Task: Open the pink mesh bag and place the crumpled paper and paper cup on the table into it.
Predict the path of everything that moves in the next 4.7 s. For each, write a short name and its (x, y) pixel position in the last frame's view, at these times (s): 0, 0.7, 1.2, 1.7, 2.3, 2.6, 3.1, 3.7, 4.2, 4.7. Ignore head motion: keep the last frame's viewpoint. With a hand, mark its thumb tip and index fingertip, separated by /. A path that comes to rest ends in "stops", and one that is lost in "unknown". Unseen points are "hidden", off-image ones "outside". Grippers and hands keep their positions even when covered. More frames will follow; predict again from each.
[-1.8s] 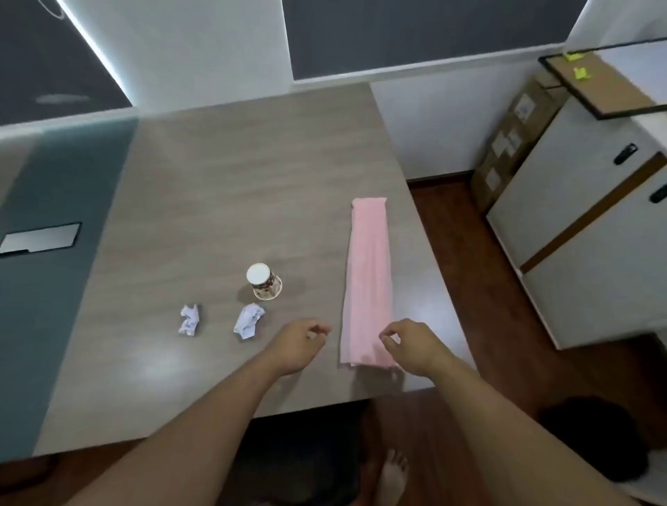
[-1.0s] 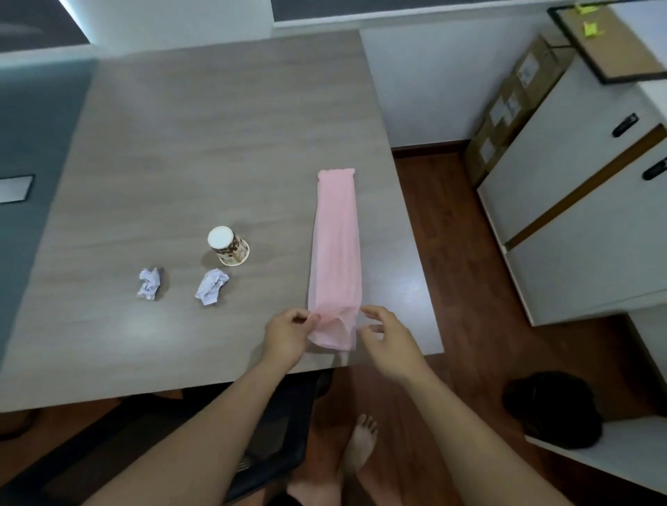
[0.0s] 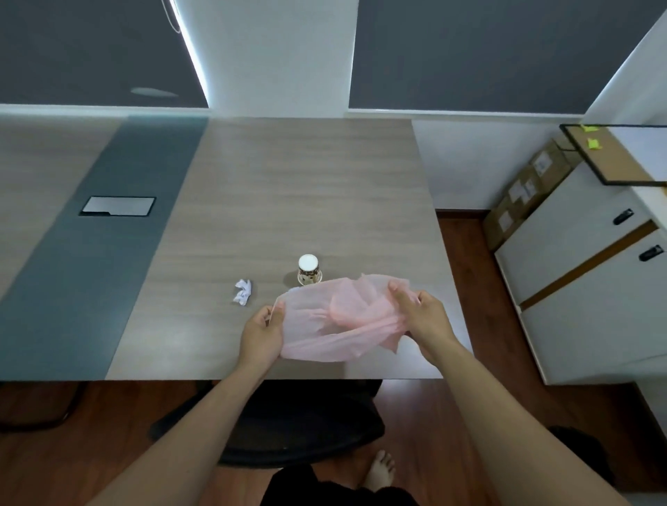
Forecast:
pink mesh bag: (342, 318) (315, 357) (335, 335) (348, 350) (357, 312) (360, 314) (345, 305) (308, 328) (303, 356) (288, 328)
crumpled white paper: (291, 299) (291, 299) (291, 299) (291, 299) (291, 299) (298, 295) (311, 269) (252, 260) (293, 325) (286, 332)
left hand: (281, 299)/(283, 323) (330, 341)/(325, 304) (286, 295)/(270, 317) (331, 295)/(328, 292) (298, 280)/(297, 284) (306, 296)/(289, 281) (317, 273)/(310, 263) (252, 265)/(239, 247) (290, 334)/(288, 306) (268, 351)/(274, 328)
right hand: (391, 283)/(396, 305) (340, 298)/(338, 306) (400, 298)/(419, 308) (373, 289)/(366, 298) (378, 263)/(384, 284) (377, 267)/(373, 280) (364, 260)/(354, 272) (339, 281)/(332, 297) (318, 278)/(317, 302) (315, 272)/(304, 290)

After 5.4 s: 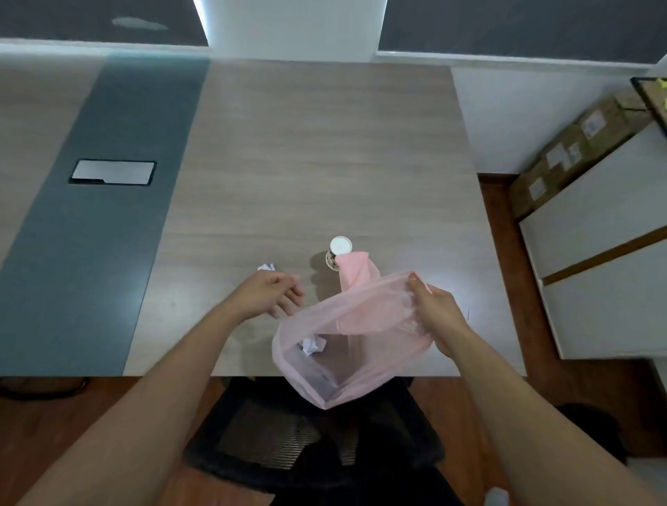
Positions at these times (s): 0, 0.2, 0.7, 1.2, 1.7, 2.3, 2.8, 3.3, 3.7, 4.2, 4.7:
pink mesh bag: (352, 336) (352, 331) (353, 317) (353, 311) (369, 305) (380, 291) (373, 288) (356, 279) (321, 300) (295, 288) (216, 263)
small crumpled white paper: (267, 268) (271, 274) (271, 275) (338, 321) hidden hidden hidden hidden hidden hidden hidden
patterned paper cup: (339, 250) (339, 250) (339, 250) (339, 250) (339, 250) (344, 243) (362, 269) (360, 303) (284, 325) stops
left hand: (296, 282)/(299, 298) (282, 283)/(273, 273) (279, 277)/(277, 269) (344, 308)/(340, 309) (330, 234)/(337, 241) (350, 253)/(342, 235) (343, 274)/(347, 272) (356, 298)/(345, 291) (257, 300)/(255, 285) (243, 291)/(253, 290) (71, 253)/(135, 270)
right hand: (415, 272)/(405, 290) (410, 270)/(398, 293) (412, 262)/(389, 271) (401, 277)/(376, 286) (434, 265)/(420, 278) (440, 250)/(426, 266) (422, 237)/(405, 250) (396, 238)/(377, 251) (374, 244)/(360, 247) (340, 230)/(321, 239) (295, 197)/(272, 204)

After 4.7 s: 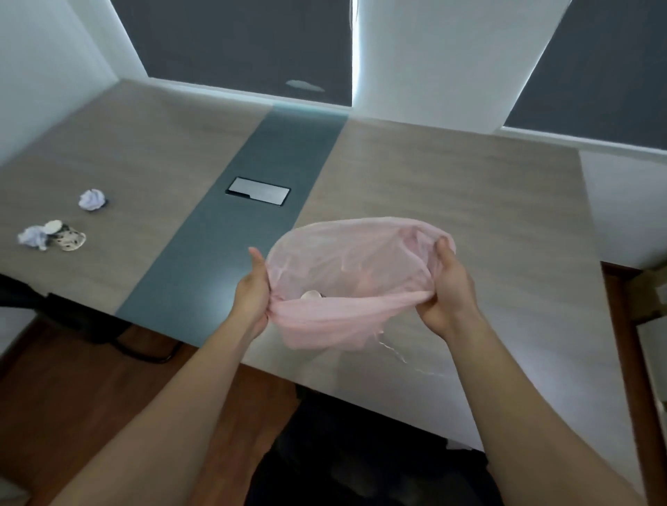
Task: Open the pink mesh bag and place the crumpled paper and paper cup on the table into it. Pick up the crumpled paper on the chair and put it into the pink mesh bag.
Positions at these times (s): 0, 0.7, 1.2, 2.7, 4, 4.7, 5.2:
pink mesh bag: (354, 282) (274, 217) (275, 259) (264, 282) stops
black office chair: (370, 459) (370, 459) (370, 459) (386, 453) outside outside outside
left hand: (256, 247)/(287, 271) (213, 185)/(217, 216) (232, 252)/(233, 261) (300, 469)/(322, 448) outside outside outside
right hand: (435, 243)/(410, 244) (350, 186)/(336, 196) (309, 259)/(309, 258) outside/(369, 487) outside outside outside

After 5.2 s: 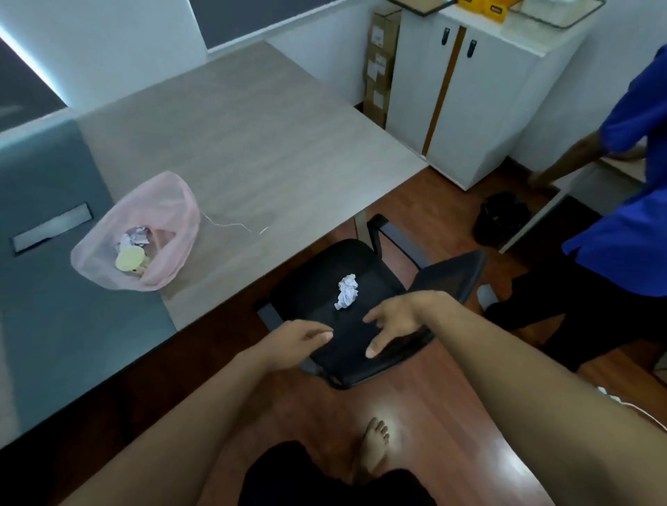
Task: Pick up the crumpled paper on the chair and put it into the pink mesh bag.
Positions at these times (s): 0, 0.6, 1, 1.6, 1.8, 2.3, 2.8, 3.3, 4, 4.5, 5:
pink mesh bag: (141, 234) (141, 234) (136, 228) (174, 221) (215, 223) (285, 272) (298, 307) (296, 312) (303, 305) (313, 297) (322, 280)
crumpled white paper: (345, 298) (345, 298) (345, 298) (345, 298) (345, 298) (345, 298) (345, 298) (345, 298) (342, 288) (351, 279) (322, 257)
left hand: (332, 335)/(333, 332) (96, 232)/(104, 227) (108, 238)/(88, 221) (118, 205)/(139, 217) (165, 209)/(186, 224) (247, 269)/(255, 287) (262, 311)/(259, 307) (264, 304)/(274, 292) (280, 286)/(285, 283) (292, 275)/(302, 264) (298, 267)/(305, 253)
right hand: (369, 355)/(368, 317) (211, 245)/(226, 238) (163, 232)/(174, 232) (227, 195)/(225, 199) (268, 190)/(264, 194) (319, 225)/(324, 245) (331, 276)/(335, 282) (326, 291)/(325, 294) (333, 299)/(337, 301) (356, 293)/(358, 292) (341, 278)/(335, 273)

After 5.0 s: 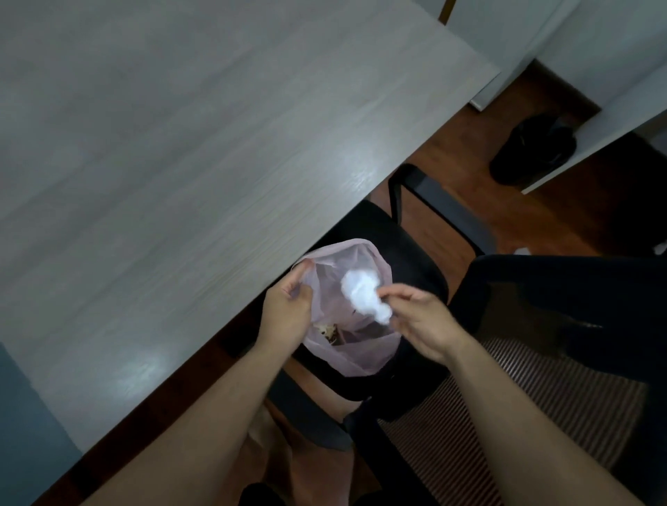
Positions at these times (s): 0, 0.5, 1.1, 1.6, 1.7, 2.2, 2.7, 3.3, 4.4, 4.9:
pink mesh bag: (349, 309) (327, 309) (334, 310) (335, 325) (335, 324) (356, 323) (329, 308) (201, 234) (64, 206) (19, 245)
crumpled white paper: (365, 294) (315, 331) (317, 332) (317, 332) (317, 332) hidden hidden hidden hidden hidden
crumpled white paper: (366, 271) (366, 271) (372, 264) (371, 286) (377, 280) (392, 289) (324, 321) hidden hidden hidden
left hand: (303, 290)/(311, 260) (268, 332)/(270, 312) (274, 320)/(279, 328) (282, 324)/(292, 313) (282, 322)/(295, 304) (297, 309)/(320, 270) (205, 312)/(263, 236) outside outside outside
right hand: (381, 301)/(372, 295) (329, 333)/(319, 332) (374, 265)/(370, 256) (371, 293)/(379, 280) (370, 284)/(384, 278) (408, 295)/(407, 293) (328, 374)/(375, 307) (303, 154)/(325, 195) (143, 182)/(149, 176) (244, 282)/(233, 268)

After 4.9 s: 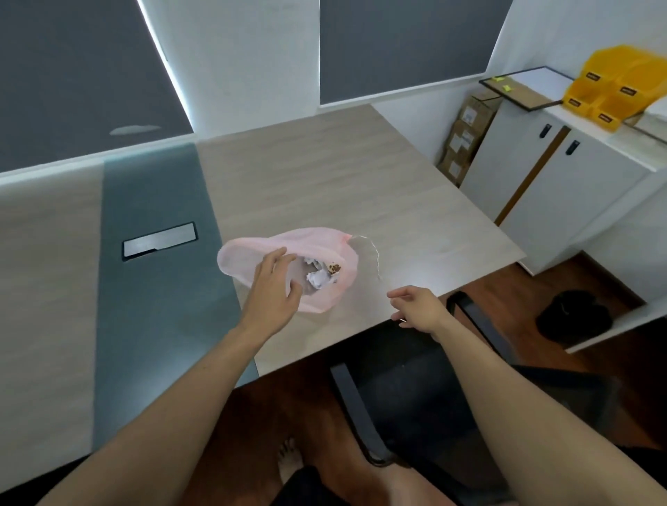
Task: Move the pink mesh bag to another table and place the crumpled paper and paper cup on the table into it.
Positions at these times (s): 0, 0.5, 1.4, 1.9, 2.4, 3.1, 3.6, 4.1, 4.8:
pink mesh bag: (300, 267) (300, 267) (300, 267) (300, 267) (300, 267) (300, 267) (300, 267) (300, 266) (235, 314)
black office chair: (453, 396) (453, 396) (469, 406) (460, 375) (451, 343) (436, 318) (427, 311) stops
left hand: (293, 284)/(294, 260) (454, 415)/(448, 393) (519, 464)/(496, 461) (483, 416)/(464, 412) (451, 367)/(436, 368) (408, 337)/(398, 349) (347, 299)/(350, 300) (268, 274)/(264, 268) (152, 294)/(152, 301)
right hand: (397, 301)/(391, 297) (521, 411)/(514, 407) (526, 440)/(524, 443) (501, 401)/(496, 399) (471, 353)/(469, 355) (434, 328)/(433, 332) (403, 292)/(408, 299) (314, 286)/(322, 292) (242, 242)/(248, 249)

